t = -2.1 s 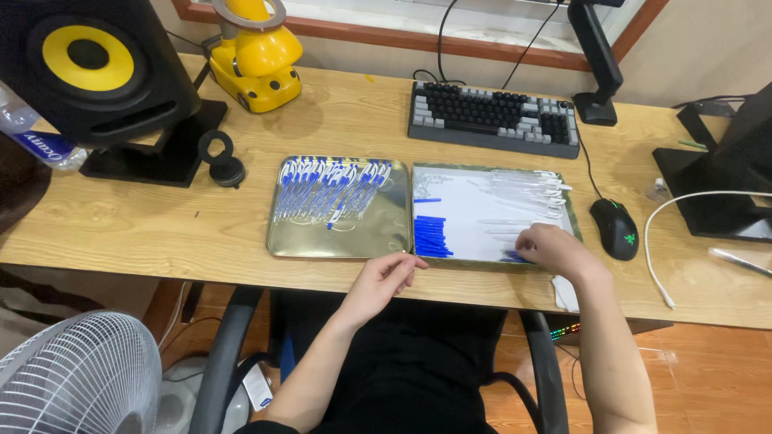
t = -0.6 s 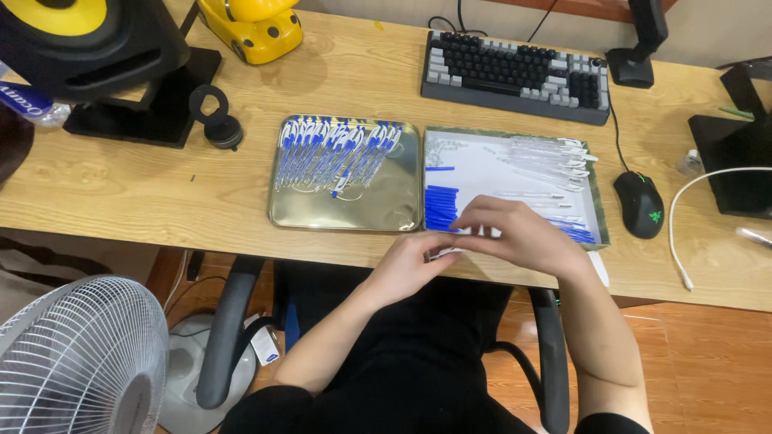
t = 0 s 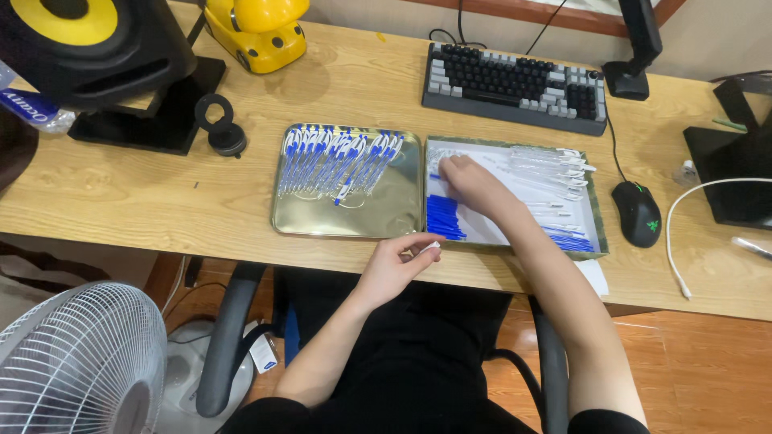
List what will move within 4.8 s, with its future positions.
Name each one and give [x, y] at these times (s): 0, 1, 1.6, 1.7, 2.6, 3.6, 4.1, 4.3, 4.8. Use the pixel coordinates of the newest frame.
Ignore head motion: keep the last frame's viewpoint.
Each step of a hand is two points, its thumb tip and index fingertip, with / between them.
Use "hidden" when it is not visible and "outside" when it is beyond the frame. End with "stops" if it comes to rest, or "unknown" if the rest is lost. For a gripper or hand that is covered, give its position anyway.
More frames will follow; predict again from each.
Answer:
clear pen barrel with white clip: [428, 248] [428, 245] [435, 248] [437, 251] [442, 265] [436, 242] [425, 254] [424, 218] [424, 211]
blue pen plunger: [435, 176] [447, 228] [455, 235] [455, 240] [460, 261] hidden hidden hidden hidden
left hand: [438, 251]/[444, 238] [443, 248]/[440, 224] [447, 254]/[448, 232] [450, 257]/[448, 235] [460, 275]/[462, 249] [432, 251]/[433, 240] [461, 271]/[464, 259] [429, 229]/[436, 214] [383, 193]/[416, 192]
right hand: [452, 185]/[447, 176] [458, 225]/[456, 215] [463, 228]/[460, 223] [463, 235]/[461, 229] [480, 244]/[466, 233] [575, 226]/[526, 199] [523, 231]/[475, 206] [530, 221]/[494, 209] [465, 223]/[458, 214]

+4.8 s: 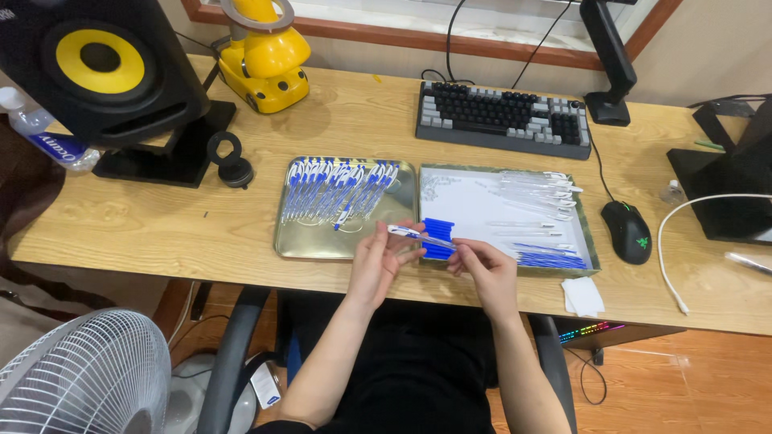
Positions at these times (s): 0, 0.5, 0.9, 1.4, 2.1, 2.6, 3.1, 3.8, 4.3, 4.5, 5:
clear pen barrel with white clip: [421, 237] [424, 240] [423, 240] [391, 228] [388, 208] [387, 195] stops
clear pen barrel with white clip: hidden hidden hidden hidden hidden [441, 207] [438, 215] [419, 236] [433, 242] [422, 243] [415, 237]
left hand: [381, 221]/[412, 220] [380, 224]/[410, 219] [382, 227]/[409, 214] [390, 222]/[395, 206] [410, 222]/[403, 209] [431, 223]/[438, 215] [430, 236]/[433, 228] [429, 237]/[426, 232] [432, 244]/[430, 236] [427, 245]/[426, 235] [417, 239]/[421, 232]
right hand: [460, 248]/[453, 240] [464, 248]/[459, 249] [460, 249]/[460, 238] [475, 239]/[466, 236] [528, 212]/[526, 210] [458, 220]/[455, 186] [477, 197]/[475, 199] [488, 229]/[489, 220] [472, 239]/[471, 231] [486, 234]/[484, 211] [542, 255]/[535, 251]

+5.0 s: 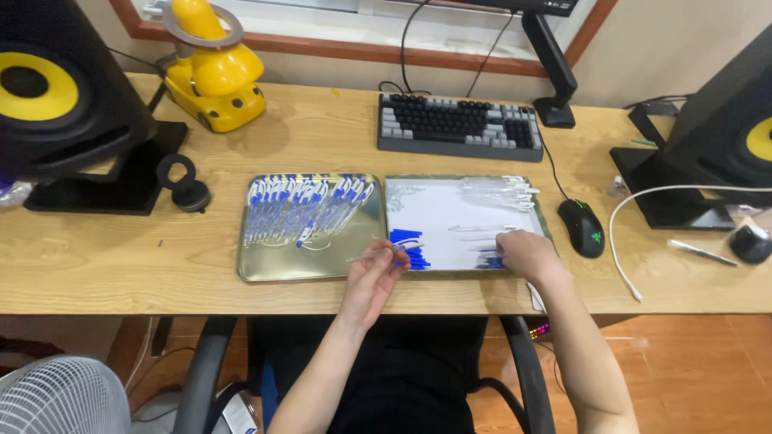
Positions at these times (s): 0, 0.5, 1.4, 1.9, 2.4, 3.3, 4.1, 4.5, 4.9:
clear pen barrel with white clip: [386, 250] [386, 251] [373, 246] [353, 243] [347, 246] [353, 245] [357, 248] stops
thin blue ink refill: hidden hidden [424, 252] [343, 245] [335, 247] [336, 247] hidden hidden hidden
left hand: [388, 251]/[392, 244] [390, 252]/[394, 244] [368, 247]/[370, 243] [351, 244]/[356, 239] [348, 243]/[350, 238] [346, 246]/[349, 241] [360, 248]/[359, 245] [367, 252]/[368, 246] [359, 251]/[360, 245]
right hand: [508, 256]/[502, 252] [520, 256]/[516, 253] [442, 257]/[434, 252] [472, 221]/[467, 218] [429, 227]/[425, 225] [425, 243]/[419, 236] [423, 259]/[418, 255] stops

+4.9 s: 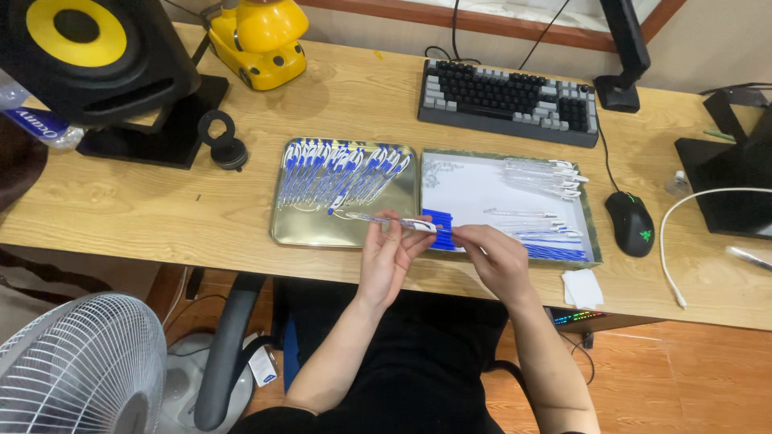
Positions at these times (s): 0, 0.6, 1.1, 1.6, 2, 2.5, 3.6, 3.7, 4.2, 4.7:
clear pen barrel with white clip: [393, 222] [400, 235] [408, 231] [409, 228] [395, 224] [411, 236] [492, 246] [492, 249] [496, 248] [486, 254]
blue pen plunger: [445, 230] [452, 246] hidden hidden hidden hidden hidden hidden hidden hidden
left hand: [393, 221]/[394, 215] [405, 238]/[405, 230] [415, 234]/[425, 228] [419, 227]/[428, 225] [411, 227]/[418, 221] [436, 239]/[437, 231] [448, 261]/[440, 231] [414, 237]/[427, 219] [400, 225]/[415, 217] [391, 224]/[413, 211]
right hand: [458, 236]/[450, 233] [448, 249]/[448, 241] [440, 263]/[438, 228] [520, 215]/[483, 206] [537, 238]/[501, 216] [517, 243]/[484, 219] [514, 238]/[490, 241] [506, 243]/[480, 244] [504, 242]/[482, 242] [486, 245]/[470, 249]

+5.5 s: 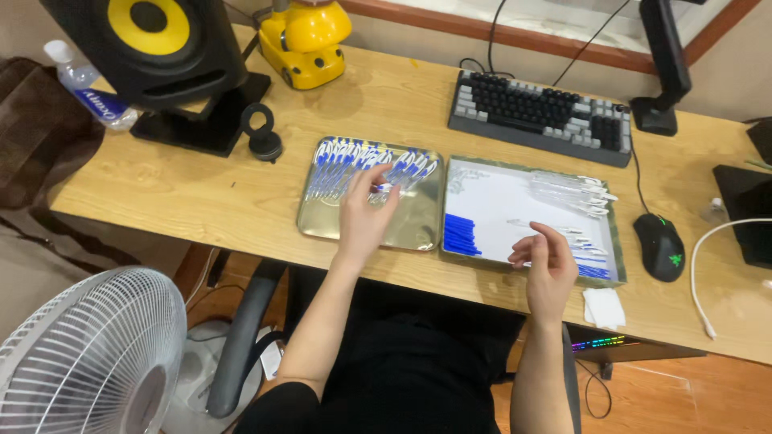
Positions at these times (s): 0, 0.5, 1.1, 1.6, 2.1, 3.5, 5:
clear pen barrel with white clip: [384, 187] [397, 187] [414, 186] stops
clear pen barrel with white clip: hidden hidden hidden [410, 248] [424, 239] [444, 240] [440, 268]
thin blue ink refill: hidden hidden hidden hidden hidden [558, 255] [470, 260]
left hand: [398, 190]/[391, 165] [427, 181]/[425, 164] [451, 248]/[457, 246] [399, 226]/[422, 228] [429, 246]/[434, 235] [448, 249]/[451, 232] [467, 274]/[467, 271]
right hand: [543, 237]/[533, 225] [599, 212]/[600, 210] [559, 196]/[563, 188] [459, 259]/[449, 235] [493, 206]/[488, 202] [557, 260]/[556, 260] [478, 256]/[476, 251]

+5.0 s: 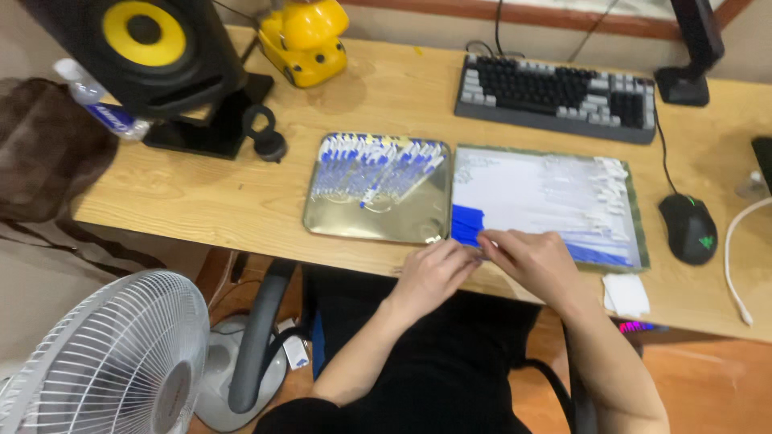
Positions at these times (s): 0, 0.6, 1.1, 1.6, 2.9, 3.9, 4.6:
clear pen barrel with white clip: [446, 257] [456, 254] [444, 240] [429, 237] [430, 252] [433, 217] [448, 207]
blue pen plunger: hidden hidden hidden [467, 220] [468, 248] hidden hidden
thin blue ink refill: [478, 248] [473, 240] [469, 233] hidden hidden hidden hidden
left hand: [474, 263]/[474, 259] [475, 255]/[472, 252] [460, 241]/[463, 234] [443, 236]/[445, 227] [466, 255]/[465, 242] [392, 188]/[419, 187] [403, 188]/[442, 187]
right hand: [486, 243]/[483, 238] [471, 235]/[457, 223] [465, 213]/[466, 208] [472, 226]/[462, 220] [475, 250]/[467, 249] [468, 241]/[460, 240] [490, 219]/[478, 220]

